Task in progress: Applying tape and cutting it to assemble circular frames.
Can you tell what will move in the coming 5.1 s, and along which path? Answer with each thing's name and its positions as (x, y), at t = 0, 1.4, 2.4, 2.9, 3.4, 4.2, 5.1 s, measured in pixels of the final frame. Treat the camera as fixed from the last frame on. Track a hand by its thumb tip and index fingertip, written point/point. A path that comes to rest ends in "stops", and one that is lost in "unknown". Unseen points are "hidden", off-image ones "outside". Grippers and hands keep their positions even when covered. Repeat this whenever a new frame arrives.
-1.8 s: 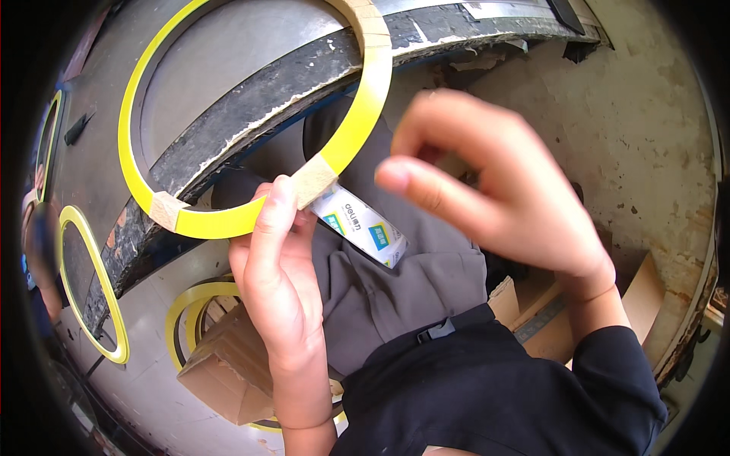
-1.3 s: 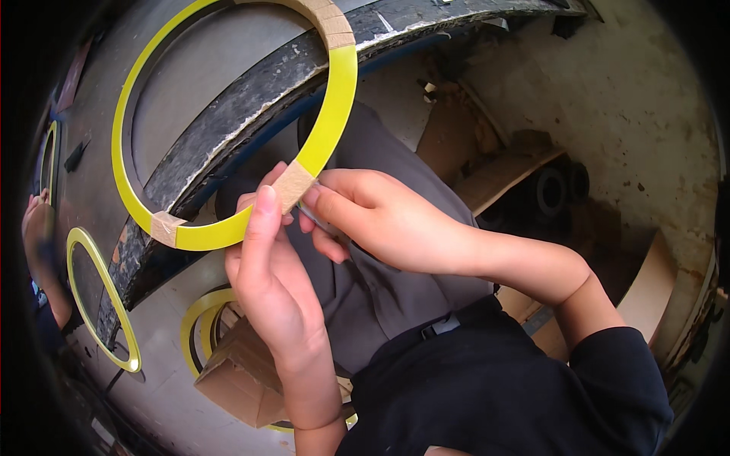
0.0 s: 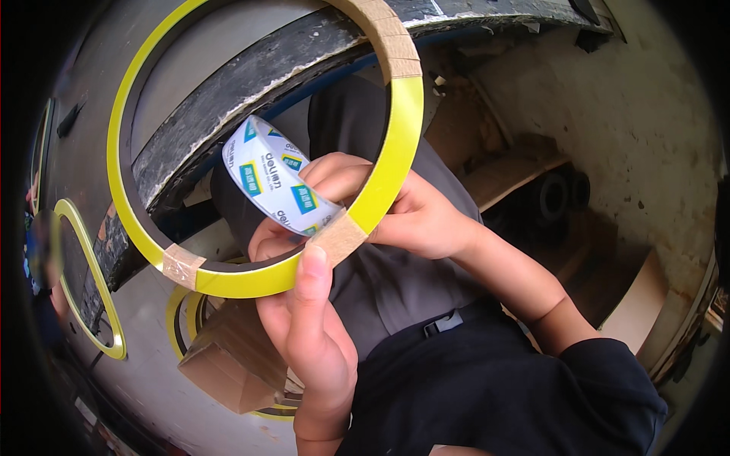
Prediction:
yellow circular frame with brown paper wraps: (265, 135) (258, 129) (266, 136) (270, 132) (261, 111) (235, 70) (236, 69)
clear tape roll with printed core: (274, 177) (260, 176) (414, 333) (424, 304) (363, 257) (328, 180) (319, 202)
knife with black taped handle: hidden hidden outside outside outside outside (372, 221)
left hand: (301, 258)/(304, 217) (313, 239)/(330, 219) (369, 272)/(329, 216) (345, 280)/(313, 197) (310, 249)/(298, 172) (304, 181)/(291, 137) (287, 171)/(292, 145)
right hand: (337, 237)/(301, 208) (165, 143)/(175, 199) (453, 444)/(452, 445) (380, 273)/(374, 349) (346, 222)/(378, 300) outside (386, 229)/(367, 250)

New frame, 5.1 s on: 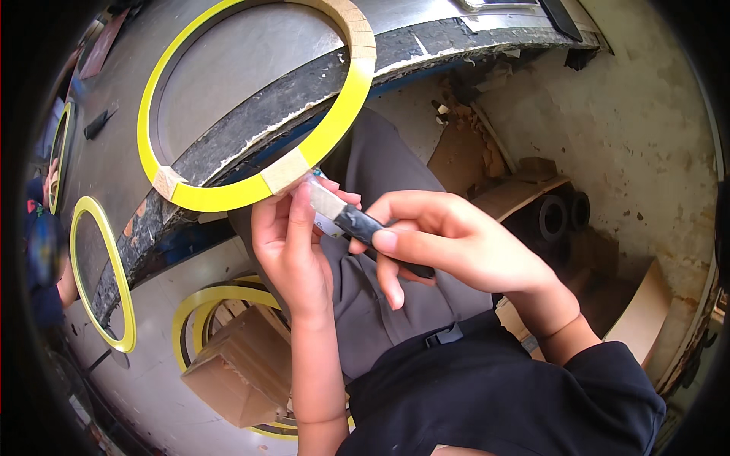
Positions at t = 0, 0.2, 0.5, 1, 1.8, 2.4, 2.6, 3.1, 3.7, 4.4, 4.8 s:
yellow circular frame with brown paper wraps: (257, 100) (257, 101) (257, 102) (262, 99) (262, 99) (263, 99) (271, 97) (268, 93) (265, 78) (258, 83) (258, 77)
clear tape roll with printed core: (326, 219) (325, 199) (324, 225) (330, 256) (78, 179) (104, 161) stops
knife with black taped handle: (367, 229) (355, 234) (354, 229) (383, 205) outside stops
left hand: (300, 192)/(305, 170) (296, 194)/(306, 174) (298, 194)/(305, 176) (309, 226)/(313, 224) (107, 199)/(91, 173) (326, 197)/(317, 147) (224, 223)/(227, 188) (299, 216)/(284, 165) (234, 222)/(222, 134) (282, 200)/(271, 157) (300, 175)/(291, 141)
right hand: (379, 238)/(365, 257) (364, 238)/(349, 259) (359, 223)/(344, 249) (397, 178)/(359, 202) (427, 4)/outside (397, 72)/(384, 65) (363, 165)/(346, 147) (402, 111)/(371, 79) (319, 189)/(261, 141) (346, 96)/(323, 68) outside

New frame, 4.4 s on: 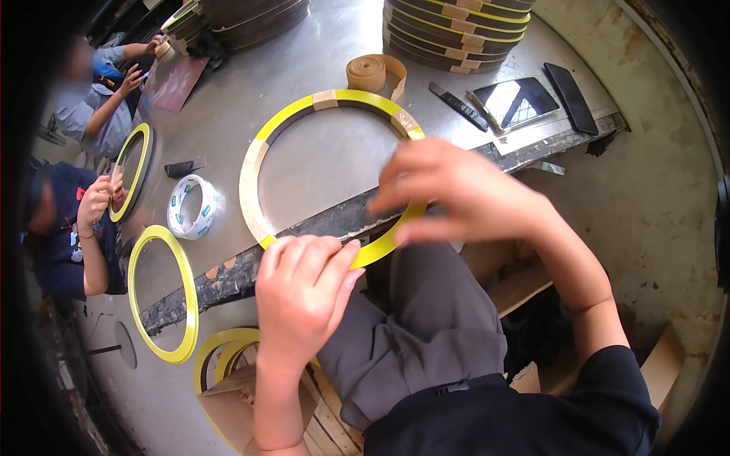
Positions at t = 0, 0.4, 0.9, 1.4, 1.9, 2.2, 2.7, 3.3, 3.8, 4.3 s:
yellow circular frame with brown paper wraps: (335, 180) (337, 176) (339, 180) (339, 180) (339, 180) (339, 180) (352, 197) stops
brown paper tape roll: (371, 74) (371, 74) (367, 62) (415, 331) (425, 323) (442, 284) (408, 281) (409, 288) (415, 290) (413, 284)
left hand: (351, 278)/(349, 249) (367, 263)/(365, 241) (365, 248)/(348, 212) (328, 328)/(403, 265) (428, 350)/(415, 307) (388, 304)/(367, 274) (381, 283)/(375, 264) (390, 276)/(391, 264) (389, 287)/(394, 275) (395, 284)/(397, 273)
right hand: (405, 214)/(391, 191) (356, 87)/(346, 65) (356, 79)/(354, 47) (422, 343)/(437, 358) (445, 345)/(439, 294) (444, 293)/(433, 268) (408, 272)/(385, 253) (402, 281)/(384, 255) (395, 308)/(421, 284) (401, 300)/(401, 278)

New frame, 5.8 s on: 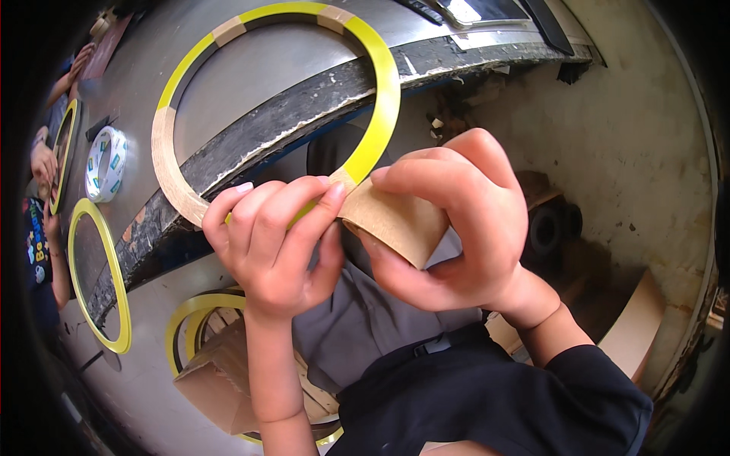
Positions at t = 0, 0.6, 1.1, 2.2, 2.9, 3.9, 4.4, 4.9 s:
brown paper tape roll: (397, 222) (400, 197) (318, 120) (346, 223) (394, 253) (303, 135) (328, 185) (345, 219)
left hand: (333, 209)/(336, 189) (347, 211)/(310, 200) (340, 261)/(335, 260) (312, 228)/(334, 186) (323, 218)/(322, 191) (318, 234)/(295, 231) (271, 174)/(298, 138) (309, 227)/(345, 188)
right hand: (391, 225)/(383, 177) (377, 185)/(346, 135) (284, 128)/(323, 126) (331, 245)/(360, 201) (378, 267)/(374, 241) (267, 134)/(329, 148) (257, 104)/(302, 114) (344, 231)/(345, 169)

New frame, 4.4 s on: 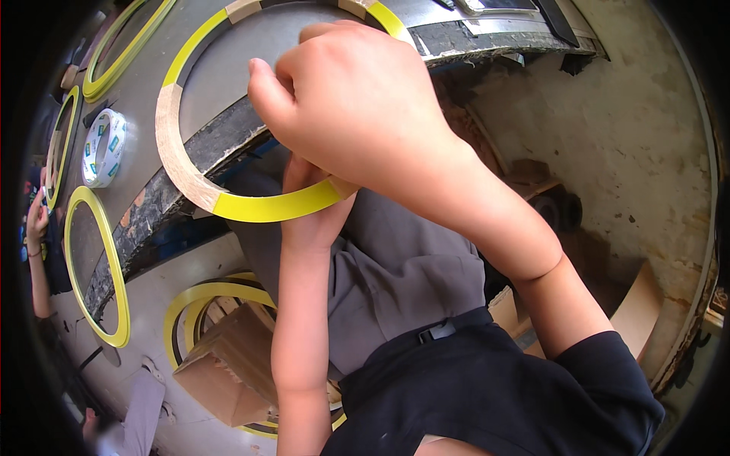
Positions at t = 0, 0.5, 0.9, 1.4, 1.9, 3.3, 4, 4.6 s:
yellow circular frame with brown paper wraps: (287, 105) (287, 105) (287, 105) (288, 96) (292, 89) (279, 82) (276, 86) (272, 87)
brown paper tape roll: (340, 169) (355, 200) (359, 202) (367, 186) (383, 197) outside stops
left hand: (278, 154)/(307, 118) (316, 209)/(352, 170) (319, 245)/(307, 215) (333, 189)/(327, 157) (351, 159)/(345, 153) (337, 158)/(336, 161) (327, 164)/(330, 161) (325, 160)/(326, 159)
right hand: (269, 80)/(314, 92) (353, 212)/(355, 149) (340, 197)/(323, 188) (349, 204)/(338, 208) (353, 186)/(343, 202) outside (364, 223)/(357, 216) (338, 189)/(334, 193)

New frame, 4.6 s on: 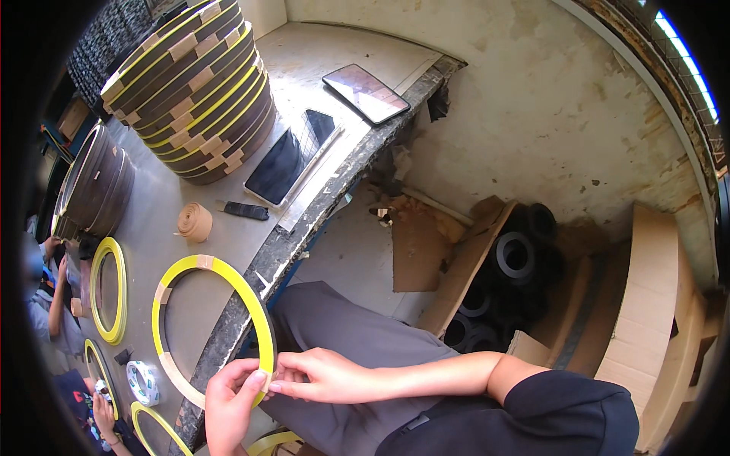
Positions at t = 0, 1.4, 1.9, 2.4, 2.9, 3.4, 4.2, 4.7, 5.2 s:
yellow circular frame with brown paper wraps: (213, 334) (218, 334) (219, 333) (218, 333) (218, 332) (221, 334) (246, 319) (236, 329) (232, 331)
left hand: (261, 372)/(266, 365) (265, 364)/(275, 361) (263, 362)/(273, 359) (264, 363)/(271, 359) (263, 363)/(271, 357) (267, 365)/(275, 360) (301, 358)/(302, 353) (294, 355)/(282, 355) (314, 415)/(304, 416)
right hand: (274, 388)/(281, 383) (283, 375)/(288, 386) (282, 383)/(289, 381) (281, 378)/(284, 383) (279, 377)/(285, 374) (287, 376)/(290, 379) (321, 359)/(302, 347) (292, 363)/(299, 355) (288, 366)/(303, 367)

